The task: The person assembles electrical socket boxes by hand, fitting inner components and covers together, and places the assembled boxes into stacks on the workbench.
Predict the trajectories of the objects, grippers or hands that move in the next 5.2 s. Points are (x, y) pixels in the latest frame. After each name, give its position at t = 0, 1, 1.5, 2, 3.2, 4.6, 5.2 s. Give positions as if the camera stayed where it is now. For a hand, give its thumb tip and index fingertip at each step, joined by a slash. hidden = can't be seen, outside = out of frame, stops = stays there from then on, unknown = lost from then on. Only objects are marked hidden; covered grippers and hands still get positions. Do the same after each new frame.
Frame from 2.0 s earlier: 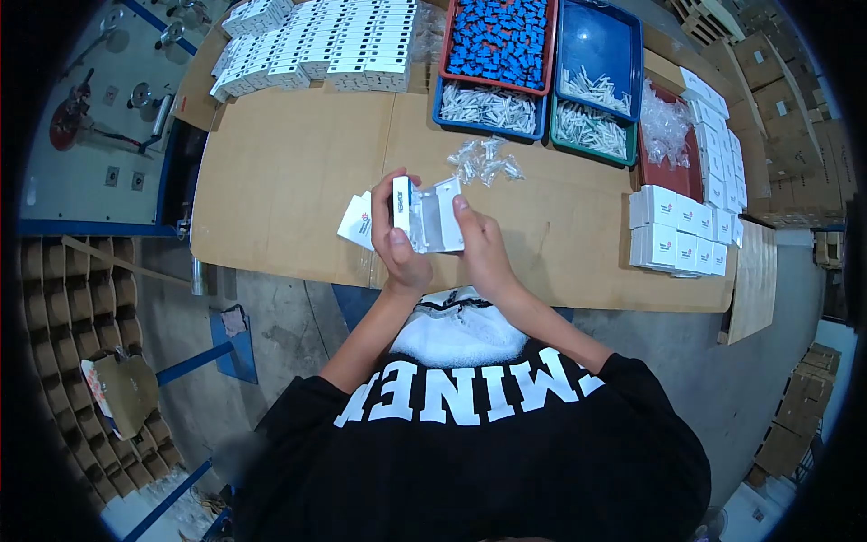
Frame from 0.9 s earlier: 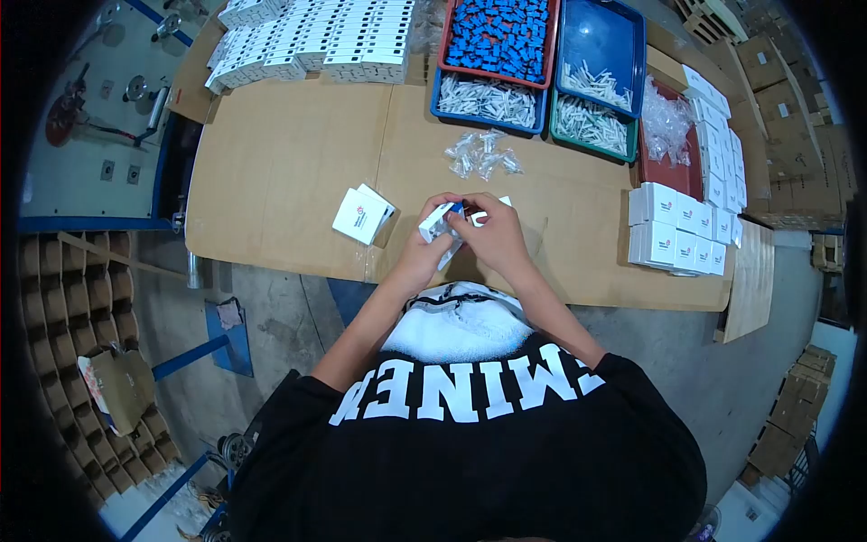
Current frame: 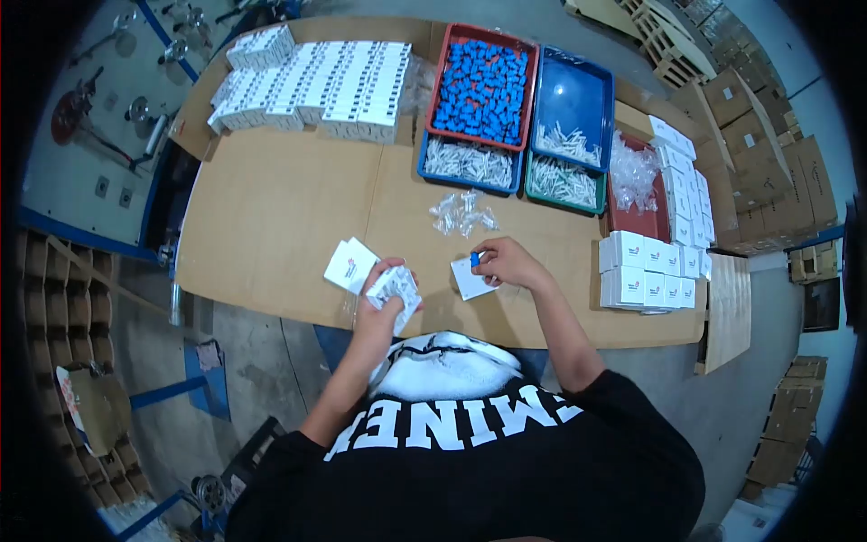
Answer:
white box base with parts: (394, 294) (400, 296) (404, 284) (417, 282) (400, 276) (417, 281) (448, 294)
white square box lid: (473, 276) (473, 276) (471, 269) (472, 260) (425, 279) (422, 280) (448, 296)
small clear plastic bag: (396, 291) (438, 248) (413, 216) stops
left hand: (400, 303)/(399, 265) (376, 270)/(399, 267) (377, 259)/(410, 259) (392, 255)/(431, 258) (380, 250)/(419, 249) (430, 291)/(433, 274) (461, 309)/(463, 289)
right hand: (476, 271)/(472, 260) (450, 253)/(451, 246) (476, 261)/(474, 257) (482, 247)/(469, 243) (435, 308)/(433, 263) (438, 308)/(428, 273) (470, 247)/(465, 267)

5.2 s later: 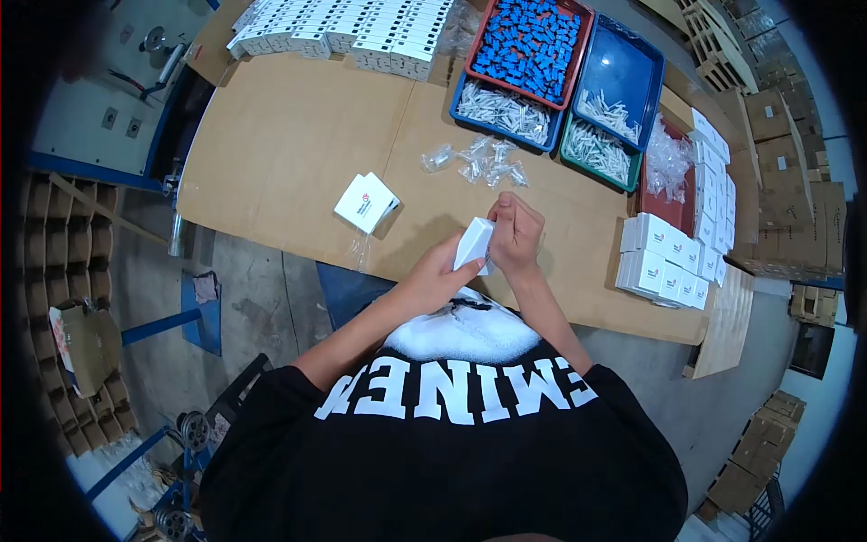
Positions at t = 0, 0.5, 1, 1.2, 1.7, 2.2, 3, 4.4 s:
white box base with parts: (471, 245) (457, 199) (467, 219) (469, 218) (474, 218) (477, 268) (670, 260) (664, 235)
white square box lid: (475, 247) (461, 207) (466, 228) (469, 227) (472, 230) (478, 269) (670, 260) (668, 234)
left hand: (483, 263)/(487, 242) (455, 218)/(446, 186) (449, 237)/(448, 208) (454, 232)/(452, 209) (457, 232)/(457, 209) (481, 245)/(483, 203) (484, 231)/(492, 239) (386, 223)/(354, 183)
right hand: (505, 196)/(494, 218) (479, 222)/(484, 198) (467, 240)/(467, 210) (471, 237)/(470, 209) (476, 238)/(476, 212) (490, 285)/(477, 226) (657, 264)/(674, 257) (608, 242)/(613, 231)

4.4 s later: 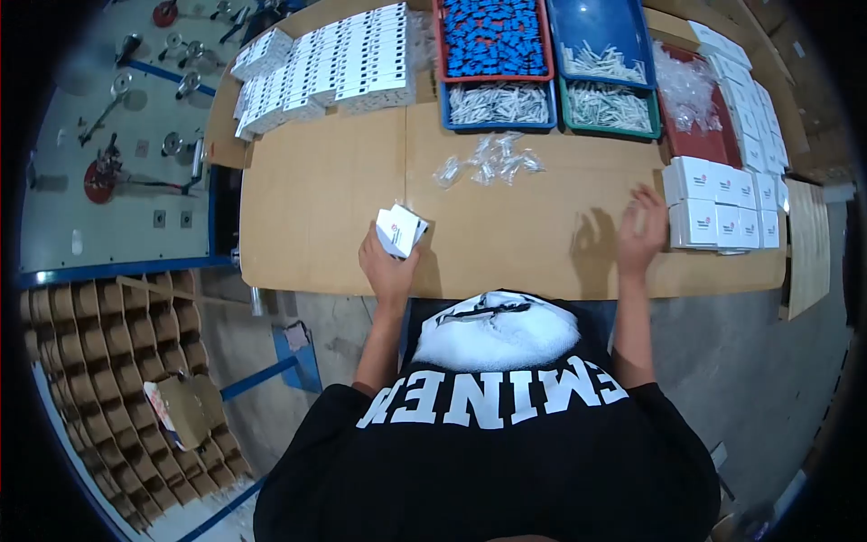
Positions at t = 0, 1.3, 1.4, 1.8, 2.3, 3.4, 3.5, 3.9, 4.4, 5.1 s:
white box base with parts: (394, 233) (467, 228) (468, 228) (469, 226) (444, 211) (438, 222) (436, 225) (438, 230) (434, 236) (444, 239)
white square box lid: (393, 233) (469, 229) (470, 228) (471, 227) (448, 210) (439, 222) (437, 225) (439, 229) (439, 234) (447, 239)
left hand: (415, 249)/(374, 223) (443, 201)/(476, 200) (446, 204)/(478, 202) (448, 207)/(476, 204) (427, 201)/(437, 175) (454, 260)/(413, 184) (451, 266)/(412, 188) (446, 263)/(416, 195) (437, 272)/(409, 202) (404, 207)/(450, 199)
right hand: (634, 207)/(634, 193) (451, 257)/(456, 198) (453, 256)/(459, 197) (459, 254)/(460, 203) (448, 239)/(450, 185) (435, 221)/(429, 203) (433, 223)/(429, 203) (442, 226)/(433, 240) (443, 230)/(437, 251) (440, 271)/(422, 205)

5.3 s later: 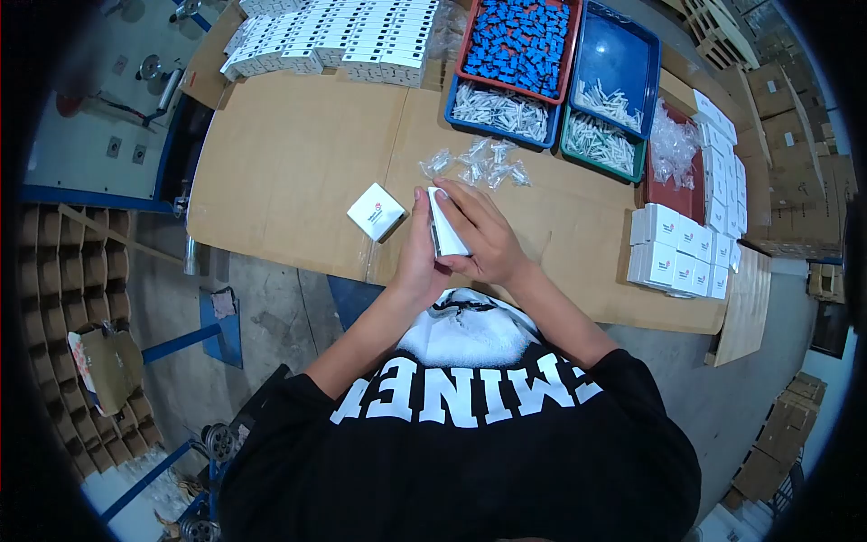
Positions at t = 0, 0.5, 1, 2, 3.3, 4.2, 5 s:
white box base with parts: (439, 226) (446, 221) (446, 226) (415, 225) (414, 244) (432, 233) (436, 230)
white square box lid: (448, 225) (512, 202) (500, 223) (500, 223) (500, 223) (496, 207) (490, 217)
small clear plastic bag: hidden (440, 217) (442, 223) (416, 223) (499, 173) hidden hidden
left hand: (410, 191)/(455, 191) (413, 192)/(459, 192) (446, 237)/(451, 192) (426, 241)/(420, 201) (394, 222)/(415, 215) (408, 208)/(439, 208) (407, 204)/(445, 202)
right hand: (433, 262)/(439, 193) (532, 186)/(518, 182) (476, 213)/(484, 201) (505, 170)/(508, 165) (497, 186)/(509, 164) (502, 198)/(488, 196) (511, 185)/(470, 188)

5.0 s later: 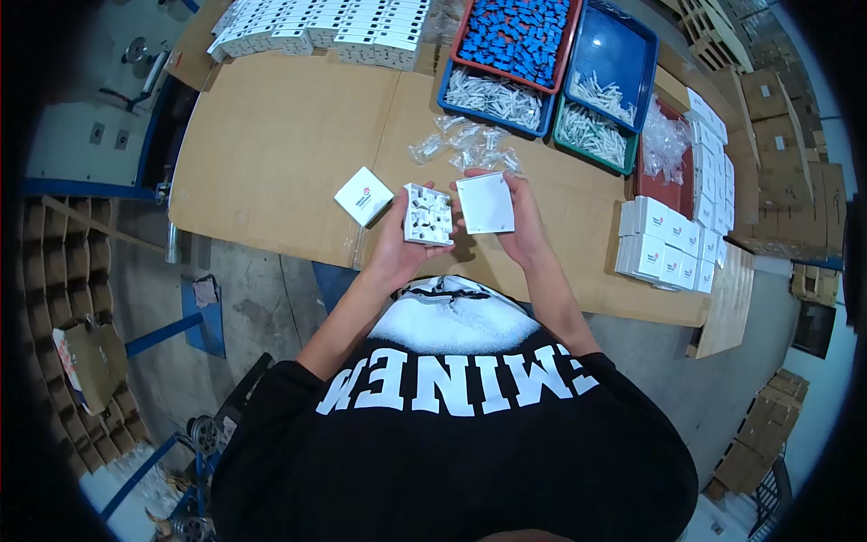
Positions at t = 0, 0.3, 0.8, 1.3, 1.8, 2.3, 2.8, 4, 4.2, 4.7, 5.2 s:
white box base with parts: (428, 215) (422, 214) (428, 216) (428, 216) (428, 218) (429, 217) (428, 215) (452, 198) (453, 200) (447, 195) (549, 212)
white square box lid: (485, 203) (447, 216) (439, 217) (438, 215) (438, 218) (437, 217) (438, 215) (453, 209) (454, 211) (450, 205) (551, 214)
left hand: (399, 188)/(437, 187) (403, 188)/(440, 189) (411, 192)/(438, 196) (411, 190)/(440, 195) (408, 192)/(438, 196) (411, 191)/(442, 193) (413, 188)/(445, 188) (447, 215)/(443, 187) (447, 217)/(445, 190) (447, 205)/(441, 188) (493, 230)/(493, 207)
right hand: (507, 172)/(465, 174) (437, 238)/(445, 182) (426, 246)/(427, 191) (431, 248)/(434, 191) (426, 250)/(428, 191) (429, 250)/(429, 191) (426, 253)/(428, 191) (460, 217)/(462, 190) (461, 221)/(463, 193) (457, 212)/(471, 181) (545, 227)/(565, 190)

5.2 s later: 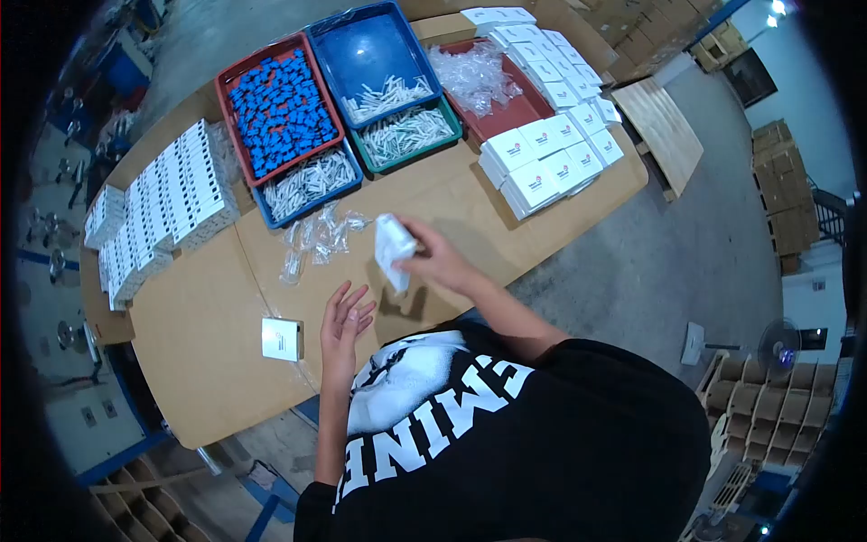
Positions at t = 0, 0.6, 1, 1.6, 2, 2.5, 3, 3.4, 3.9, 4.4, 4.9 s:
white box base with parts: (393, 249) (589, 135) (562, 134) (571, 132) hidden hidden hidden hidden hidden hidden hidden
white square box lid: (396, 249) (590, 132) (562, 131) (570, 129) hidden hidden hidden hidden hidden hidden hidden
white square box with logo: (280, 339) (280, 339) (280, 339) (280, 339) (283, 339) (328, 308) (339, 314) (331, 311) (326, 312) (313, 313) (323, 316)
left hand: (353, 309)/(349, 285) (350, 307)/(347, 293) (344, 306)/(344, 293) (331, 325)/(327, 316) (298, 354)/(251, 349) (342, 339)/(289, 304) (299, 310)/(333, 294) (301, 310)/(325, 293) (301, 315)/(321, 296) (300, 322)/(279, 300) (323, 333)/(277, 304)
right hand: (397, 265)/(394, 218) (589, 143)/(602, 134) (574, 144)/(573, 124) (570, 146)/(578, 134) (496, 160)/(490, 147) (318, 327)/(301, 290) (331, 344)/(302, 306) (323, 339)/(300, 304) (323, 338)/(298, 303) (319, 335)/(297, 302) (306, 306)/(297, 299)

